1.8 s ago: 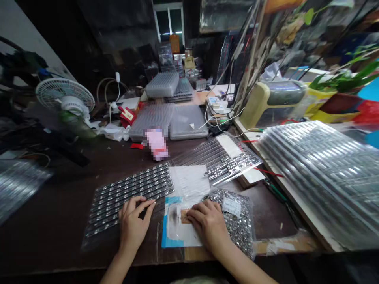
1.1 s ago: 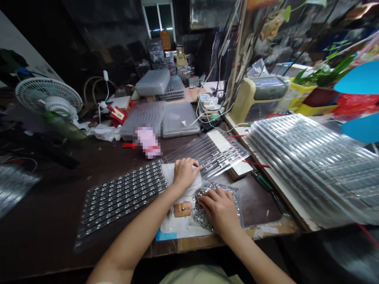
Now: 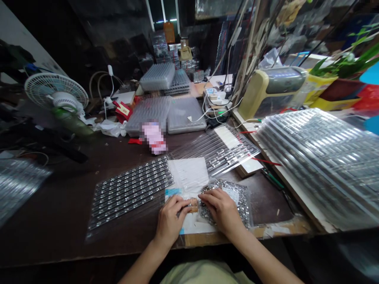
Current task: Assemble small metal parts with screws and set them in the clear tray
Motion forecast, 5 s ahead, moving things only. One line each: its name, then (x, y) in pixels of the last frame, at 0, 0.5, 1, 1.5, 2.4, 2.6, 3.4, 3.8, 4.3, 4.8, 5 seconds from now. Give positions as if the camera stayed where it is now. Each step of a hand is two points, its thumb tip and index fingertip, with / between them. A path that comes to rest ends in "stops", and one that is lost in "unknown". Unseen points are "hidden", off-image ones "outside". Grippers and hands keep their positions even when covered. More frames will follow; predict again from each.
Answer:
clear ridged plastic tray: (216, 151) (216, 151) (216, 151) (216, 151) (216, 151) (216, 151) (216, 151) (213, 151) (217, 147) (210, 157) (213, 153)
small metal part: (187, 206) (181, 202) (182, 201) (195, 205) (161, 192) (158, 194) hidden hidden hidden hidden hidden
left hand: (189, 206)/(192, 202) (181, 200)/(184, 198) (182, 200)/(185, 198) (196, 205)/(199, 202) (161, 191)/(162, 190) (157, 193)/(158, 192) (216, 159)/(213, 160) (200, 168)/(195, 157) (201, 173)/(193, 158) (201, 173)/(195, 160) (182, 163)/(184, 156)
right hand: (204, 199)/(199, 196) (189, 204)/(188, 204) (203, 203)/(203, 204) (206, 199)/(205, 202) (189, 205)/(188, 206) (188, 204)/(187, 204) (218, 194)/(213, 191) (251, 141)/(246, 139) (259, 131)/(250, 128) (263, 140)/(255, 139) (257, 146)/(256, 137)

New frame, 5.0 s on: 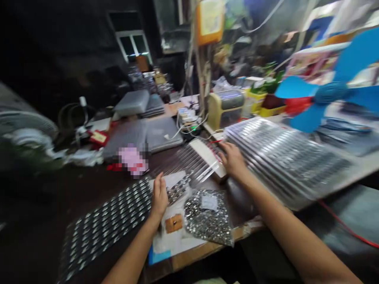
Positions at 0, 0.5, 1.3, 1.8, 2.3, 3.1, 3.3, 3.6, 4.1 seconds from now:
small metal part: hidden (161, 191) (169, 223) (172, 221) (159, 217) (177, 219) (180, 218) (174, 217) (163, 215)
left hand: (160, 181)/(162, 174) (161, 188)/(162, 189) (168, 224)/(171, 220) (169, 223)/(173, 219) (159, 218)/(163, 215) (176, 221)/(179, 216) (176, 221)/(180, 217) unknown
right hand: (218, 153)/(217, 146) (185, 212)/(186, 214) (186, 213)/(183, 215) (179, 216)/(180, 217) (171, 221)/(169, 219) (184, 215)/(181, 212) (185, 213)/(182, 213) (184, 219)/(185, 214) (174, 224)/(179, 222)

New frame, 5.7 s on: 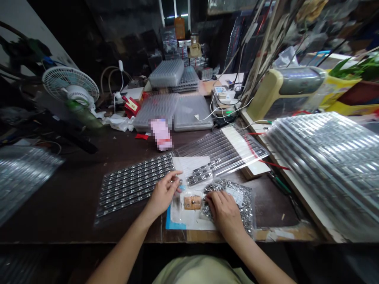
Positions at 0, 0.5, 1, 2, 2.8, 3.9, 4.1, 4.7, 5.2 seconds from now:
small metal part: (179, 181) (190, 201) (192, 202) (197, 201) (184, 187) hidden hidden hidden hidden
small metal part: hidden hidden hidden hidden hidden (181, 195) (183, 197) (192, 202) (193, 203)
left hand: (180, 180)/(183, 177) (191, 201)/(194, 199) (191, 200)/(194, 200) (197, 199)/(199, 197) (186, 188)/(187, 187) (180, 191)/(185, 189) (185, 198)/(187, 195) (192, 202)/(195, 200) (193, 203)/(195, 200)

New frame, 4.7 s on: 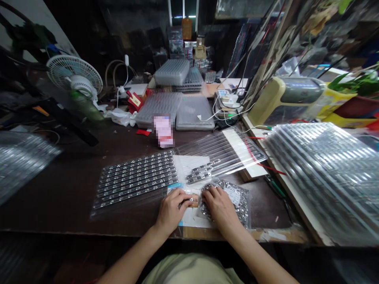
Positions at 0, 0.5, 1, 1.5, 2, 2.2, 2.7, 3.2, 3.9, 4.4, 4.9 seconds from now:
small metal part: (190, 200) (191, 201) (185, 194) (184, 196) (185, 192) (197, 199) (198, 199) (158, 189) hidden hidden hidden
small metal part: hidden hidden hidden hidden hidden hidden hidden hidden hidden (190, 175) (180, 199)
left hand: (191, 200)/(193, 197) (191, 200)/(194, 198) (184, 194)/(187, 193) (185, 194)/(188, 194) (188, 192)/(190, 191) (197, 199)/(200, 197) (198, 201)/(201, 200) (161, 189)/(163, 187) (215, 193)/(211, 207) (190, 175)/(188, 176) (179, 201)/(182, 197)
right hand: (204, 196)/(204, 198) (209, 196)/(205, 195) (192, 199)/(190, 199) (198, 197)/(196, 190) (205, 196)/(206, 199) (207, 194)/(206, 197) (208, 196)/(203, 192) (206, 198)/(201, 198) (220, 201)/(217, 199) (193, 198)/(194, 200) (194, 199)/(193, 194)

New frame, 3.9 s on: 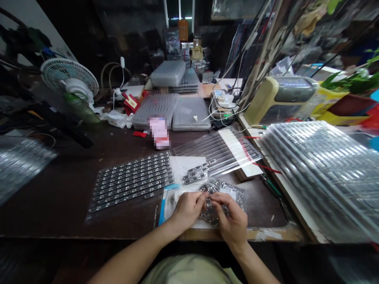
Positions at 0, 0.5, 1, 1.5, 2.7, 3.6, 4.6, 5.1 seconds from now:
small metal part: hidden (186, 175) (176, 200) (181, 199) (180, 195) (191, 197) (194, 199) (194, 199)
left hand: (210, 193)/(206, 207) (185, 175)/(184, 177) (175, 202)/(179, 198) (179, 200)/(182, 198) (181, 196)/(183, 196) (189, 198)/(193, 195) (192, 200)/(196, 197) (191, 200)/(196, 197)
right hand: (214, 201)/(212, 199) (189, 199)/(189, 201) (190, 200)/(189, 194) (203, 198)/(203, 200) (189, 200)/(190, 200) (202, 197)/(202, 199) stops

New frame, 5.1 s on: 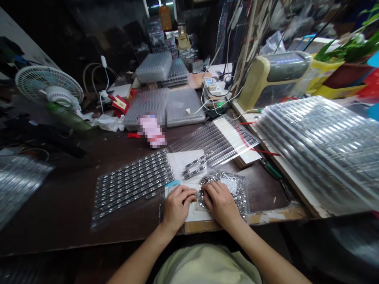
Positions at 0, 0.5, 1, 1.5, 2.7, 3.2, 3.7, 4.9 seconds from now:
small metal part: (195, 193) (195, 194) (195, 194) (176, 184) (196, 194) (192, 192) (155, 189) hidden
left hand: (192, 195)/(197, 191) (193, 194)/(196, 191) (193, 195)/(197, 191) (176, 183)/(179, 181) (195, 195)/(198, 192) (188, 191)/(191, 188) (158, 188)/(160, 187) (186, 196)/(189, 192)
right hand: (206, 190)/(203, 191) (206, 191)/(202, 191) (205, 191)/(202, 192) (205, 191)/(201, 190) (203, 192)/(201, 191) (202, 192)/(200, 191) (187, 196)/(186, 197) (208, 190)/(204, 188)

